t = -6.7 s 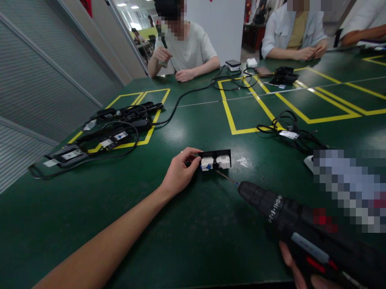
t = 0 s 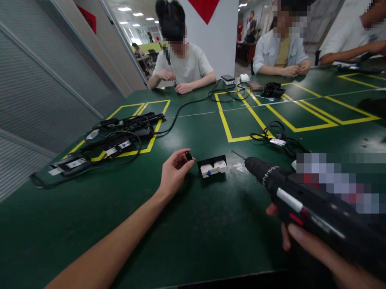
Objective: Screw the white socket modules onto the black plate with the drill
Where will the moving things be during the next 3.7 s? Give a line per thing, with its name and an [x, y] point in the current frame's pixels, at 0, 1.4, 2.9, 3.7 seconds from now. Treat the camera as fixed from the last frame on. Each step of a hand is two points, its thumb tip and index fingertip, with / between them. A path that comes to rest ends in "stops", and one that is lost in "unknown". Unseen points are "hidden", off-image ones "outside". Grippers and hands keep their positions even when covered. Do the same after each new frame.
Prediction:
black and red cordless drill: [299, 201] [253, 182] [261, 184] [261, 184]
black plate housing: [212, 161] [212, 161] [206, 165] [199, 166]
white socket module block: [213, 169] [213, 169] [209, 173] [200, 172]
small black clip: [189, 156] [198, 160] [161, 179] [158, 181]
left hand: [194, 162]/[191, 151] [201, 167]/[199, 154] [157, 180]/[159, 180] [201, 179]/[209, 163]
right hand: [285, 225]/[278, 218] [239, 187]/[242, 168] [219, 169]/[210, 155] [211, 170]/[208, 165]

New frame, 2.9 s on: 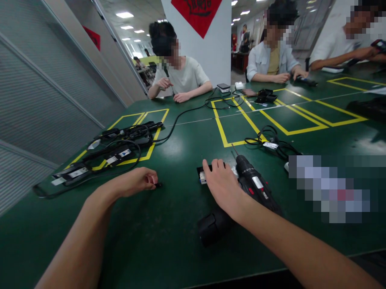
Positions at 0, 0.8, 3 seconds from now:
white socket module block: [204, 177] [195, 177] [97, 223]
left hand: [155, 187]/[157, 186] [197, 183]/[203, 167] unknown
right hand: [214, 173]/[205, 160] [205, 175]/[203, 170] [124, 213]/[108, 206]

